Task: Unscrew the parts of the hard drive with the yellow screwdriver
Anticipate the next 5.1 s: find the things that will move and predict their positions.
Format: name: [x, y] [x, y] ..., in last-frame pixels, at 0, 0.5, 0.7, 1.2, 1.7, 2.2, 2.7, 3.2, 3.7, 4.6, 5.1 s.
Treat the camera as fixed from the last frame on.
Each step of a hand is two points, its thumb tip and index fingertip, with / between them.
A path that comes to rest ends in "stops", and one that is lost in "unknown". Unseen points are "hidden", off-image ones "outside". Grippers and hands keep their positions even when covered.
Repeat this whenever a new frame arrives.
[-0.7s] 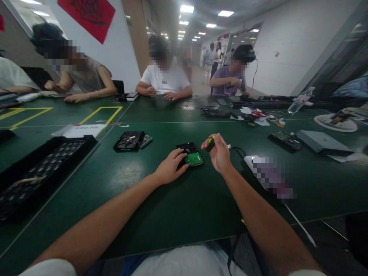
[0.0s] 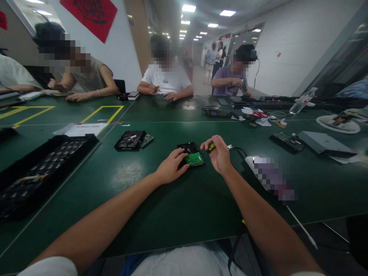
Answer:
yellow and black screwdriver: [211, 146] [210, 144] [213, 145] [210, 144] [210, 146] [211, 143] [210, 144] [212, 143] [210, 146] [221, 141] [209, 154]
right hand: [217, 135]/[212, 141] [223, 132]/[208, 143] [226, 133]/[210, 143] [217, 135]/[210, 139] [214, 136]/[211, 140] [219, 134]/[209, 141] [214, 136]/[212, 139] [223, 133]/[209, 139] [216, 136]/[212, 139] [218, 133]/[218, 138] [201, 159]/[205, 160]

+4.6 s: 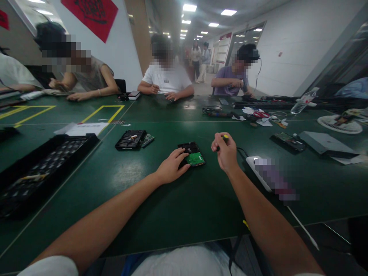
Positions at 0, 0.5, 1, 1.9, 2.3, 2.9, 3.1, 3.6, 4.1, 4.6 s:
yellow and black screwdriver: [223, 141] [210, 154] [209, 154] [210, 152] [209, 152] [206, 153] [203, 152] [204, 152] [203, 155] [204, 156]
black hard drive with green board attached: [191, 155] [191, 154] [191, 155] [161, 165] [121, 180] [120, 185] [102, 187] [85, 188] [77, 193] [77, 193]
left hand: [189, 165]/[189, 154] [189, 166]/[189, 154] [189, 168]/[189, 153] [164, 180]/[157, 161] [138, 191]/[122, 180] [116, 199]/[102, 173] [105, 194]/[78, 179] [91, 192]/[55, 187] [124, 169]/[107, 157] [133, 136]/[122, 133]
right hand: [220, 133]/[219, 138] [202, 159]/[206, 160] [204, 158]/[207, 161] [207, 153]/[209, 154] [206, 153]/[208, 153] [203, 153]/[205, 154] [201, 154]/[203, 154] [201, 153]/[203, 152] [201, 155]/[203, 155] [202, 156]/[204, 156]

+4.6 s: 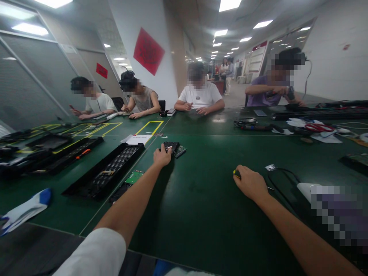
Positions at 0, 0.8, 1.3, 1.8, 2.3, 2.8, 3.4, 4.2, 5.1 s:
yellow and black screwdriver: [237, 174] [236, 174] [237, 177] [238, 180] [238, 179] [249, 162] [234, 142] [223, 150] [219, 160]
black hard drive body: [170, 149] [202, 154] [219, 158] [220, 158] [210, 153] [201, 154] [199, 154] stops
small green circuit board: [181, 151] [213, 162] [226, 170] [227, 168] [229, 170] [233, 154] [216, 142] [207, 148] [206, 160]
left hand: [170, 148]/[162, 145] [201, 157]/[193, 149] [216, 165]/[211, 151] [219, 170]/[212, 151] [207, 162]/[200, 146] [194, 164]/[194, 147] [201, 151]/[199, 145] [207, 154]/[208, 151] [202, 163]/[203, 162]
right hand: [235, 174]/[237, 174] [235, 174]/[237, 174] [236, 176]/[233, 171] [237, 180]/[232, 174] [238, 180]/[233, 176] [243, 161]/[239, 159] [224, 142]/[224, 141] [214, 152]/[213, 151] [211, 163]/[212, 163]

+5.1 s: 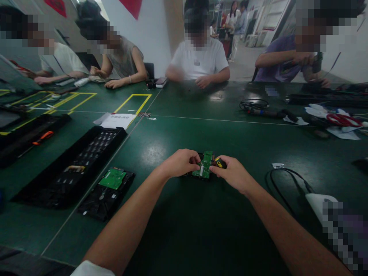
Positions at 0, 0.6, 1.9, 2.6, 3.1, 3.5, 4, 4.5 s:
yellow and black screwdriver: [221, 163] [218, 165] [216, 165] [217, 165] [228, 163] [229, 162] [243, 161] [242, 166]
black hard drive body: [196, 167] [196, 167] [192, 162] [193, 162] [194, 162] [194, 162] [211, 156] [212, 156]
small green circuit board: [204, 166] [204, 166] [203, 164] [203, 164] [207, 161] [207, 163] [212, 163] [210, 162]
left hand: [199, 168]/[200, 165] [199, 167]/[199, 165] [216, 199]/[209, 175] [215, 199]/[210, 175] [215, 178]/[211, 162] [208, 178]/[210, 165] [197, 173]/[214, 168] [225, 177]/[210, 158]
right hand: [211, 167]/[212, 166] [211, 168]/[212, 151] [208, 166]/[210, 154] [210, 165]/[212, 154] [220, 168]/[221, 164] [224, 161]/[224, 163] [237, 161]/[238, 163] [235, 164]/[235, 162]

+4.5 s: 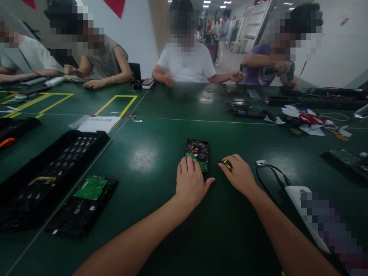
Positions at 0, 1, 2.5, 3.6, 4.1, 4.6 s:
yellow and black screwdriver: [228, 165] [228, 167] [238, 164] [233, 167] [235, 164] [230, 158]
black hard drive body: [197, 156] [197, 163] [202, 165] [201, 166] [201, 165] [204, 170]
small green circuit board: [198, 163] [191, 166] [192, 166] [192, 166] [191, 166] [194, 169]
left hand: [212, 176]/[197, 159] [195, 180]/[191, 162] [193, 181]/[190, 160] [192, 181]/[191, 161] [192, 181]/[192, 161] [191, 187]/[195, 167]
right hand: [221, 162]/[222, 161] [224, 164]/[224, 164] [234, 162]/[231, 161] [227, 163]/[227, 165] [230, 161]/[230, 162] [222, 158]/[221, 159]

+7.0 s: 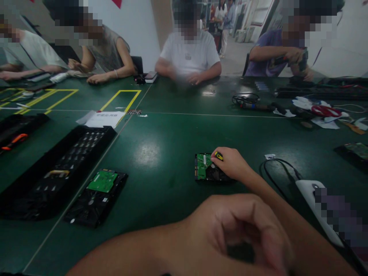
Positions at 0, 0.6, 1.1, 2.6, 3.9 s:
yellow and black screwdriver: [219, 156] [226, 154] [217, 157] [278, 153] [270, 162]
black hard drive body: [213, 169] [215, 168] [212, 168] [222, 167] [233, 181]
small green circuit board: [203, 165] [205, 163] [204, 164] [210, 167] [222, 177]
left hand: outside/[250, 235] [204, 168]/[205, 160] [206, 172]/[206, 159] [220, 187]/[215, 163] [228, 202]/[229, 172]
right hand: [213, 157]/[213, 158] [219, 154]/[218, 155] [214, 156]/[213, 158] [272, 157]/[282, 141] [256, 164]/[276, 150]

